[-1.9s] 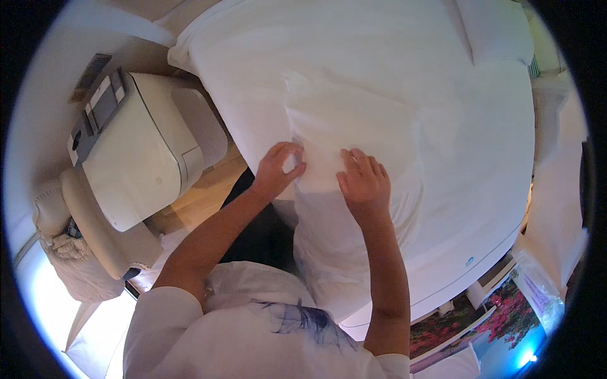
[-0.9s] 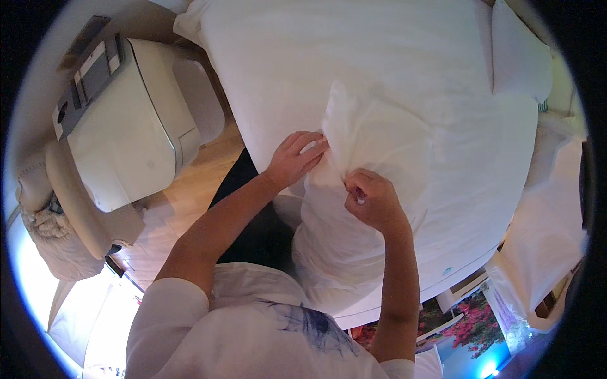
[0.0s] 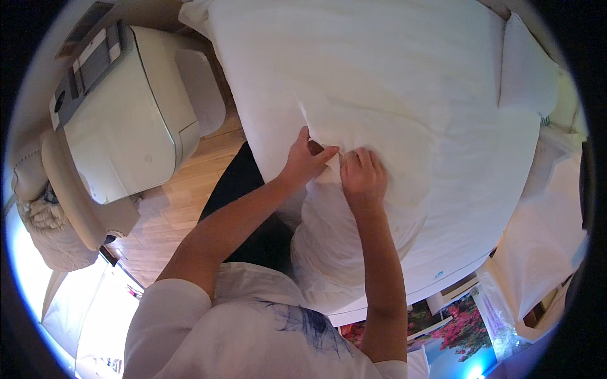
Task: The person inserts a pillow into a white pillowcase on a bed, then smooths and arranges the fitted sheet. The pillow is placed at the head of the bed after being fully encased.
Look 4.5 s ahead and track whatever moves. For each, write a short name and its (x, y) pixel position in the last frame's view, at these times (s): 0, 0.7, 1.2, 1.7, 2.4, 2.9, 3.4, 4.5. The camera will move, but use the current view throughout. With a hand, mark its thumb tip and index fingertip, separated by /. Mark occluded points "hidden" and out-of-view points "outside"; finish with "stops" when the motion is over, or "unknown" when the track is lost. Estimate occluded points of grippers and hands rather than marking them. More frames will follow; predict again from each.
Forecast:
white pillowcase: (360, 194) (364, 192) (362, 188) (370, 194) (364, 190) (365, 202) (368, 198) (384, 230)
cream pillow insert: (330, 289) (330, 290) (332, 287) (329, 287) (327, 289) (329, 298) (332, 305) (339, 304)
left hand: (334, 145)/(325, 139) (353, 138)/(348, 124) (347, 128)/(343, 122) (323, 136)/(323, 123) (301, 194)/(303, 190) (319, 109)/(313, 121) (326, 108)/(318, 114) (341, 256)/(352, 251)
right hand: (348, 161)/(351, 157) (341, 183)/(342, 181) (334, 191)/(337, 192) (343, 135)/(350, 127) (348, 119)/(353, 117) (337, 149)/(345, 128) (381, 213)/(389, 206) (390, 256)/(395, 255)

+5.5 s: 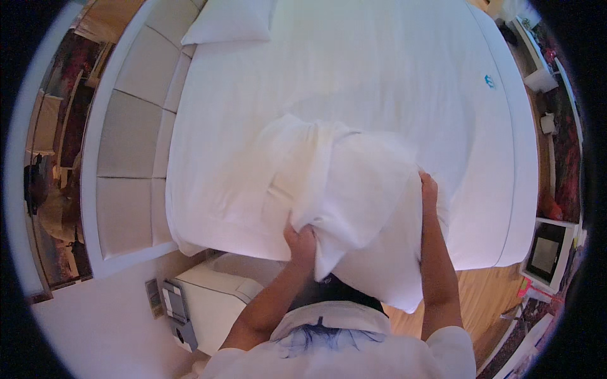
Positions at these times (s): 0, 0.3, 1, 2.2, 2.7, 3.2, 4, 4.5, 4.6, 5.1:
white pillowcase: (327, 180) (308, 148) (299, 139) (330, 170) (333, 170) (341, 165) (351, 165) (353, 167) (352, 167) (338, 168)
cream pillow insert: (379, 256) (342, 239) (342, 222) (343, 203) (342, 198) (346, 183) (351, 174) (354, 172) (352, 172) (341, 172)
left hand: (305, 222)/(303, 208) (252, 188)/(254, 175) (311, 198)/(308, 182) (344, 261)/(341, 230) (315, 194)/(311, 190) (324, 201)/(318, 213) (341, 221)/(336, 225) (332, 225)/(325, 208) (316, 210)/(313, 194) (326, 228)/(325, 228)
right hand: (420, 173)/(411, 180) (396, 177)/(386, 181) (369, 161)/(367, 140) (401, 227)/(402, 212) (386, 169)/(386, 164) (377, 261)/(375, 261) (386, 213)/(386, 213) (394, 220)/(398, 212) (387, 217)/(392, 204) (370, 212)/(373, 209)

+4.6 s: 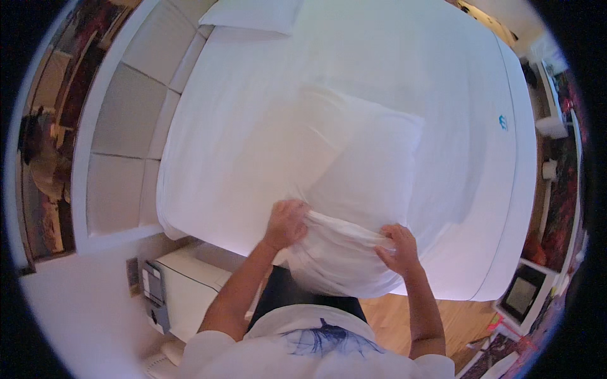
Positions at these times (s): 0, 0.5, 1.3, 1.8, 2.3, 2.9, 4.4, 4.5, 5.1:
white pillowcase: (351, 189) (337, 187) (273, 206) (270, 196) (268, 197) (270, 202) (270, 204) (275, 204) (277, 205)
cream pillow insert: (351, 194) (339, 191) (275, 209) (271, 202) (269, 203) (272, 205) (272, 207) (278, 206) (281, 210)
left hand: (307, 224)/(307, 208) (314, 243)/(312, 242) (244, 202)/(251, 199) (248, 187)/(249, 183) (249, 187)/(249, 181) (252, 194)/(253, 190) (283, 226)/(277, 221) (284, 224)/(277, 218) (272, 214)/(267, 212)
right hand: (377, 245)/(384, 234) (361, 237)/(365, 235) (252, 204)/(247, 198) (238, 186)/(237, 182) (236, 186)/(234, 181) (239, 181)/(243, 177) (259, 185)/(252, 175) (268, 183)/(263, 176) (282, 186)/(278, 184)

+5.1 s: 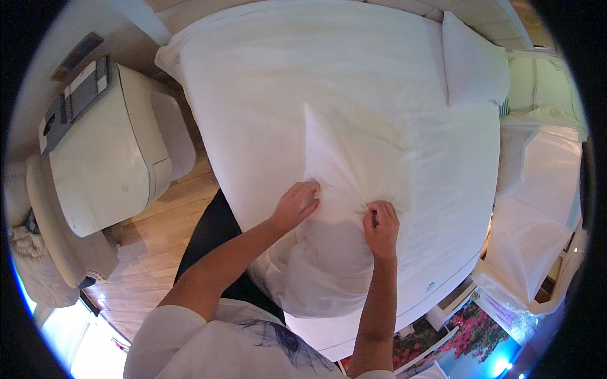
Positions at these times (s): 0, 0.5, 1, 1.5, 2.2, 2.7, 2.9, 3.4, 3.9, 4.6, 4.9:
white pillowcase: (340, 210) (339, 216) (349, 214) (355, 224) (354, 227) (367, 245) (373, 250) (356, 252) (359, 268) (346, 288) (348, 282)
cream pillow insert: (337, 218) (339, 221) (349, 219) (354, 229) (351, 231) (364, 249) (369, 253) (352, 253) (355, 269) (342, 290) (344, 284)
left hand: (315, 201)/(314, 195) (306, 217)/(305, 212) (318, 222)/(318, 216) (342, 223)/(342, 216) (342, 255)/(340, 250) (308, 288)/(312, 274) (336, 305)/(357, 291) (304, 308)/(323, 301) (309, 306)/(329, 305) (285, 292)/(291, 292) (285, 293)/(293, 292)
right hand: (369, 212)/(370, 208) (348, 212)/(350, 207) (402, 238)/(403, 226) (398, 239)/(402, 236) (386, 250)/(380, 252) (371, 293)/(370, 296) (369, 289)/(371, 288) (344, 294)/(344, 291) (352, 300)/(345, 296) (352, 297)/(352, 296) (340, 298)/(341, 294)

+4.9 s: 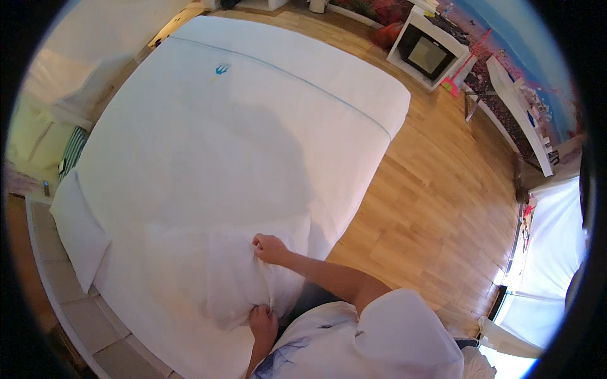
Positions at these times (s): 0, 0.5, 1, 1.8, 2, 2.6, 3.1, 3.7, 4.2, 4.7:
white pillowcase: (232, 270) (229, 269) (219, 277) (226, 267) (225, 272) (234, 262) (231, 268) (207, 281) (193, 341) (209, 349)
cream pillow insert: (237, 270) (233, 268) (223, 277) (230, 267) (229, 272) (239, 262) (235, 269) (215, 230) (232, 330) (252, 337)
left hand: (273, 314)/(268, 311) (271, 320)/(259, 318) (252, 322)/(257, 318) (265, 318)/(267, 316) (262, 319)/(267, 315) (270, 318)/(255, 323) (285, 300)/(269, 305) (318, 263)/(297, 252) (311, 336)/(290, 334) (313, 358)/(309, 355)
right hand: (257, 249)/(256, 245) (265, 244)/(266, 237) (255, 237)/(255, 227) (269, 213)/(273, 212) (269, 216)/(274, 215) (305, 205)/(315, 197) (286, 234)/(281, 237) (219, 256)/(201, 236) (291, 355)/(272, 357) (316, 361)/(311, 360)

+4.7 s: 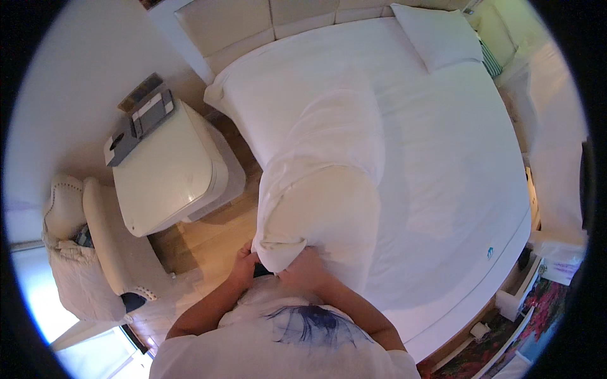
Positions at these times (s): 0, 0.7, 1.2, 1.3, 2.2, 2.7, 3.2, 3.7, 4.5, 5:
white pillowcase: (332, 142) (304, 145) (311, 136) (311, 132) (324, 124) (353, 118) (359, 137) (353, 158) (339, 180) (336, 181)
cream pillow insert: (327, 207) (296, 211) (285, 201) (285, 197) (292, 189) (324, 182) (334, 208) (329, 244) (319, 271) (327, 273)
left hand: (263, 248)/(265, 243) (259, 222)/(261, 219) (245, 190)/(245, 174) (242, 182)/(244, 168) (257, 153)/(266, 146) (270, 145)/(277, 136) (336, 173)/(351, 166) (335, 225)/(347, 223) (294, 253)/(303, 245) (275, 254)/(283, 245)
right hand: (274, 267)/(274, 257) (303, 220)/(308, 199) (303, 215)/(314, 193) (304, 218)/(319, 196) (323, 209)/(342, 199) (358, 209)/(366, 201) (334, 223)/(351, 206) (339, 223)/(347, 221) (364, 267)/(370, 258) (360, 254)/(367, 241)

